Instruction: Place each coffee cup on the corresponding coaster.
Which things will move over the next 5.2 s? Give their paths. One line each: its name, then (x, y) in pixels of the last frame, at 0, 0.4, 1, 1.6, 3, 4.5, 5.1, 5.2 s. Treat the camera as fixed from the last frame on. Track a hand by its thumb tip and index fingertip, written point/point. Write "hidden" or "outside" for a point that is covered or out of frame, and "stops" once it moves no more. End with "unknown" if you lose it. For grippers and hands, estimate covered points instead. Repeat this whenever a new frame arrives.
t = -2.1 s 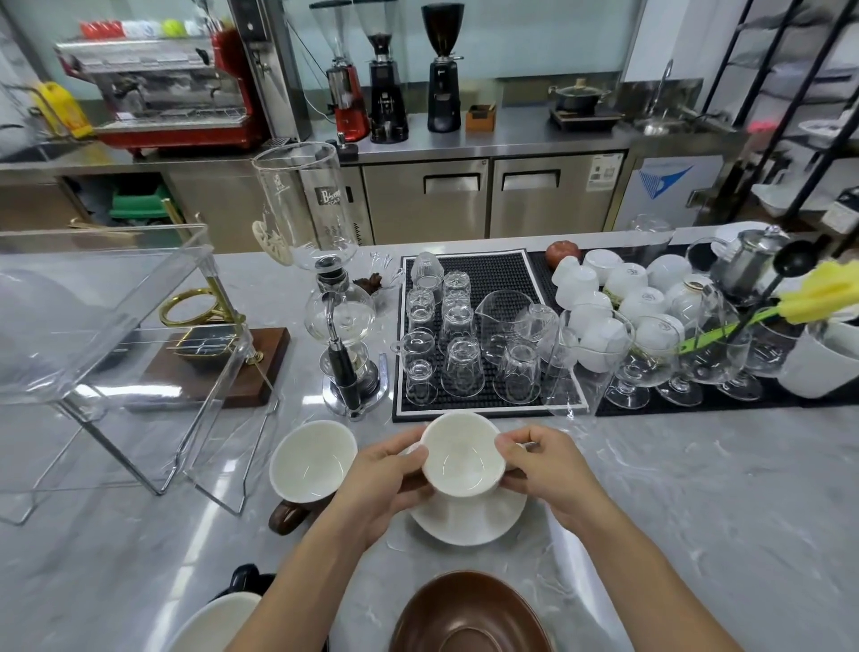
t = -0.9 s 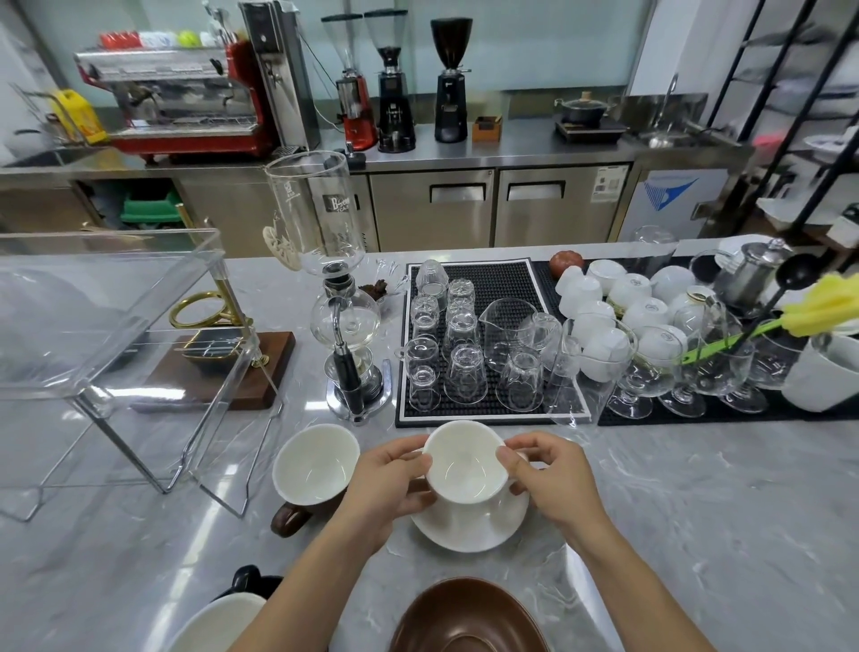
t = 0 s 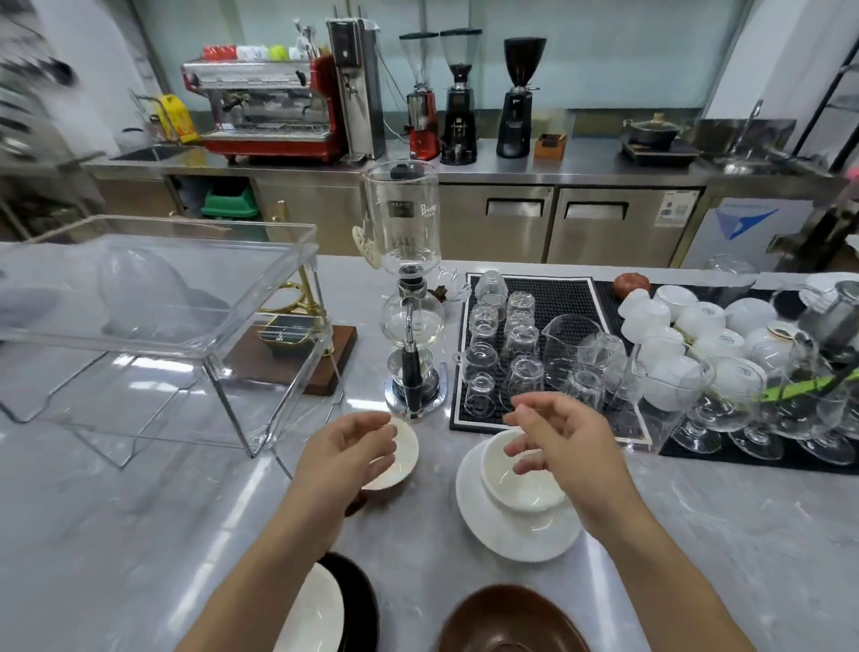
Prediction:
brown coffee cup: (393, 456) (393, 456) (374, 455) (375, 456) (489, 623) outside outside outside
left hand: (389, 435)/(391, 425) (339, 431)/(341, 427) (339, 455)/(361, 434) (336, 457)/(364, 429) (441, 562)/(463, 572) (470, 647)/(486, 634) outside/(483, 625) outside/(481, 625)
right hand: (519, 409)/(512, 403) (409, 418)/(402, 424) (407, 442)/(389, 425) (407, 443)/(383, 422) (491, 536)/(462, 545) outside/(532, 621) outside/(520, 613) outside/(519, 615)

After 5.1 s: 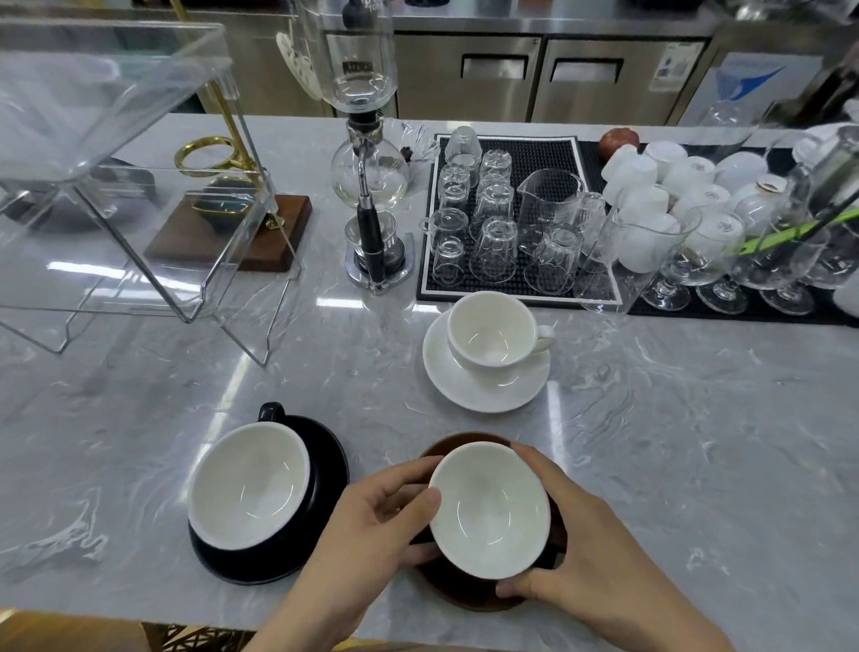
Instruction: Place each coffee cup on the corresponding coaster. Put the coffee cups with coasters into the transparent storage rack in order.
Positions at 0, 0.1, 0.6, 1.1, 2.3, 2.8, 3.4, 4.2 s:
black saucer: (297, 534) (297, 534) (297, 534) (297, 534) (297, 534) (297, 534) (297, 534) (282, 550)
left hand: (436, 496)/(449, 465) (435, 495)/(448, 465) (431, 496)/(451, 469) (433, 493)/(444, 466) (135, 573)/(201, 560) (50, 571)/(147, 547) (169, 504)/(175, 486) (215, 500)/(213, 468)
right hand: (494, 594)/(484, 448) (497, 591)/(483, 449) (497, 596)/(484, 454) (493, 598)/(500, 434) outside/(374, 519) (338, 545)/(341, 503) (300, 481)/(342, 455) (292, 484)/(316, 478)

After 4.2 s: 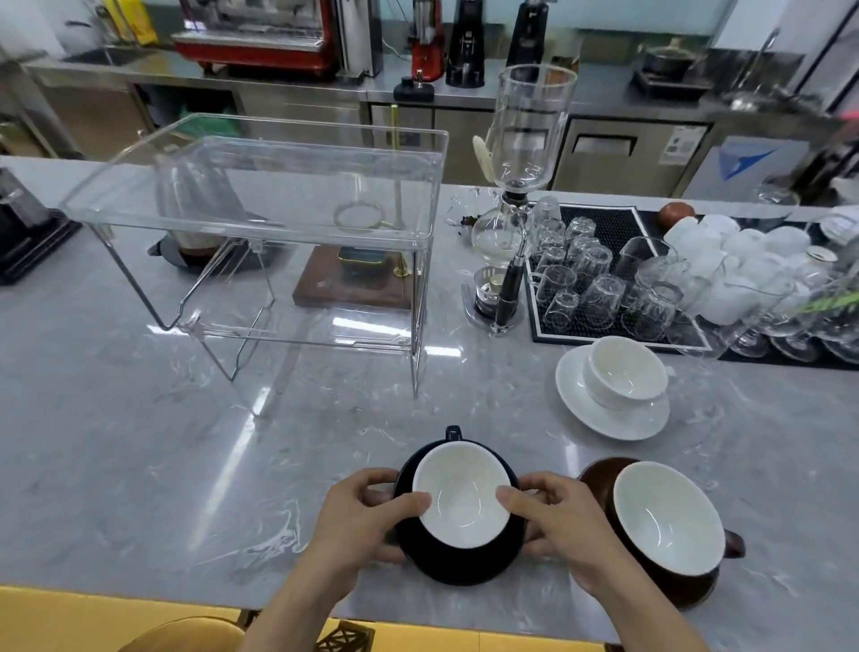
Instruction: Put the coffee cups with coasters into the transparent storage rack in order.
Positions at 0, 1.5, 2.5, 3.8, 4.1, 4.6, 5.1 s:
black coffee cup: (462, 493) (369, 461) (195, 316) (327, 137) (332, 140) (337, 146) (337, 149)
black saucer: (460, 561) (387, 532) (249, 422) (337, 204) (341, 202) (346, 206) (345, 198)
left hand: (426, 508)/(406, 482) (323, 497)/(303, 453) (107, 379)/(99, 296) (286, 132)/(258, 170) (289, 133)/(262, 174) (296, 129)/(263, 167) (246, 66)/(225, 134)
right hand: (495, 494)/(504, 492) (408, 454)/(418, 434) (264, 312)/(295, 268) (378, 132)/(394, 143) (383, 131)/(396, 140) (384, 128)/(403, 131) (388, 68)/(413, 89)

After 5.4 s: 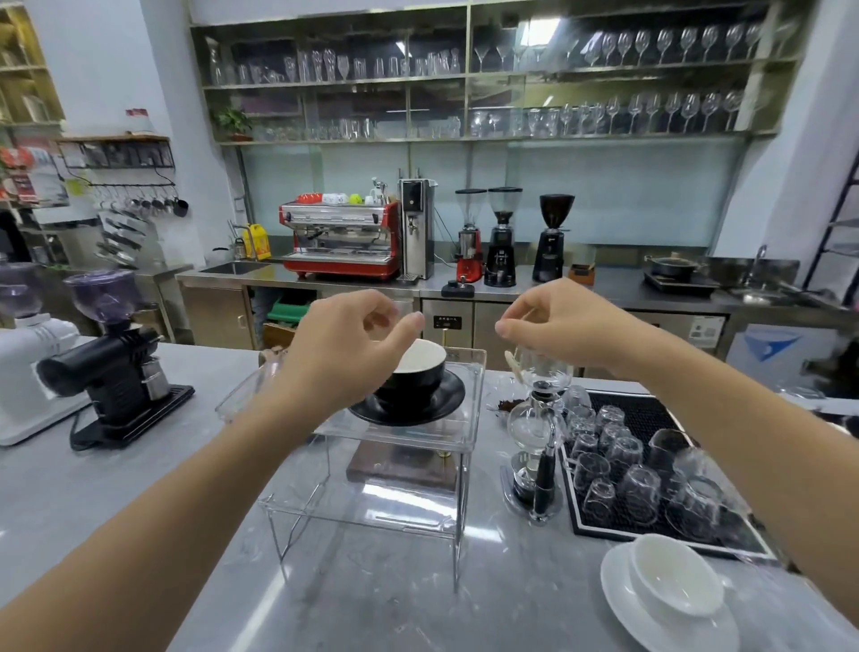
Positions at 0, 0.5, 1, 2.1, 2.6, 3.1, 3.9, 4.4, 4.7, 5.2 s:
brown coffee cup: outside outside outside outside outside outside (620, 565) (426, 419) (315, 313) (288, 268)
brown saucer: outside outside outside outside outside outside outside (420, 515) (316, 397) (291, 324)
left hand: (420, 311)/(401, 318) (613, 445)/(588, 378) (707, 619)/(677, 529) outside outside outside (567, 589)/(519, 532) (375, 448)/(343, 410) (254, 332)/(250, 324) (246, 277)/(242, 291)
right hand: (491, 323)/(500, 332) (631, 447)/(629, 383) (740, 630)/(728, 530) outside outside outside (696, 593)/(669, 525) (489, 430)/(497, 376) (371, 315)/(382, 292) (324, 265)/(338, 271)

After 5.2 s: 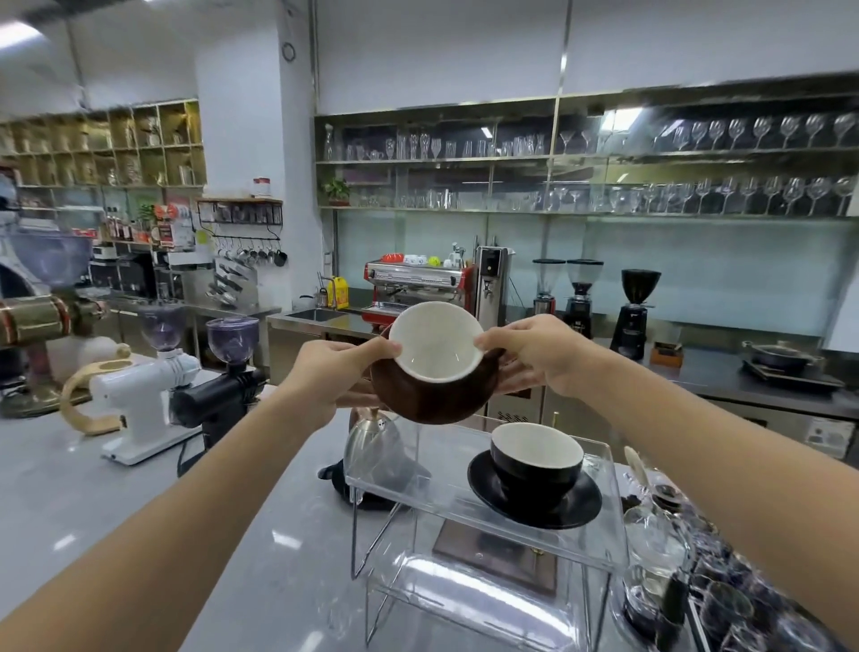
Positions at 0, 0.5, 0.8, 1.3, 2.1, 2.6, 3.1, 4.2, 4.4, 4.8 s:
brown coffee cup: (436, 345) (440, 378) (443, 390) (450, 409) (447, 411) (450, 413) (441, 403) stops
brown saucer: (435, 401) (434, 418) (437, 425) (444, 440) (443, 441) (445, 442) (431, 444) stops
left hand: (400, 352)/(389, 362) (411, 377)/(392, 390) (416, 386)/(396, 397) (424, 404)/(399, 410) (422, 406)/(402, 416) (424, 405)/(406, 416) (411, 398)/(395, 419) (582, 434)/(569, 368) (617, 459)/(600, 390) (718, 528)/(697, 448)
right hand: (473, 347)/(479, 352) (469, 373)/(480, 380) (472, 386)/(481, 389) (476, 399)/(486, 406) (472, 400)/(486, 407) (477, 404)/(490, 418) (482, 388)/(493, 404) (608, 440)/(617, 366) (655, 470)/(667, 394) (764, 531)/(770, 448)

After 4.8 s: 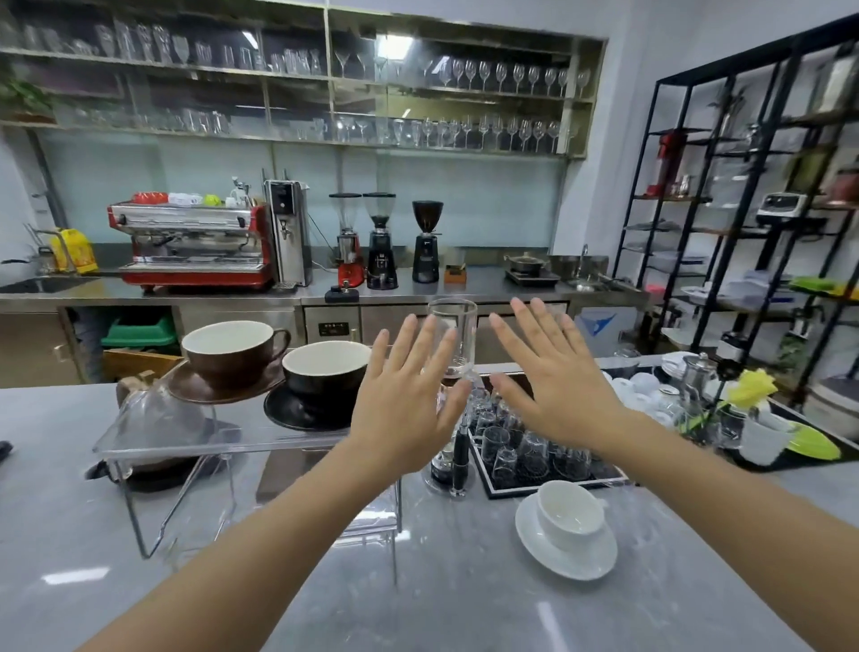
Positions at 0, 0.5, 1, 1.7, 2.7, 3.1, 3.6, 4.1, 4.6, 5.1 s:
white coffee cup: (570, 512) (570, 512) (570, 512) (570, 512) (572, 513) (572, 514) (570, 521) (551, 533) (516, 578) (436, 648)
white saucer: (565, 547) (565, 547) (565, 547) (565, 547) (581, 556) (581, 558) (581, 566) (567, 585) (539, 643) outside
left hand: (467, 377)/(452, 322) (545, 420)/(522, 370) (560, 481)/(534, 443) (557, 499)/(514, 472) (551, 518)/(530, 527) (552, 518)/(531, 527) (549, 526)/(535, 534) (528, 544)/(518, 541) (493, 601)/(475, 585) outside/(383, 649)
right hand: (495, 370)/(496, 311) (564, 411)/(560, 362) (600, 463)/(593, 419) (592, 495)/(592, 463) (589, 510)/(602, 517) (585, 510)/(604, 513) (585, 516)/(603, 518) (570, 520)/(575, 523) (537, 567)/(542, 556) (462, 629)/(480, 606)

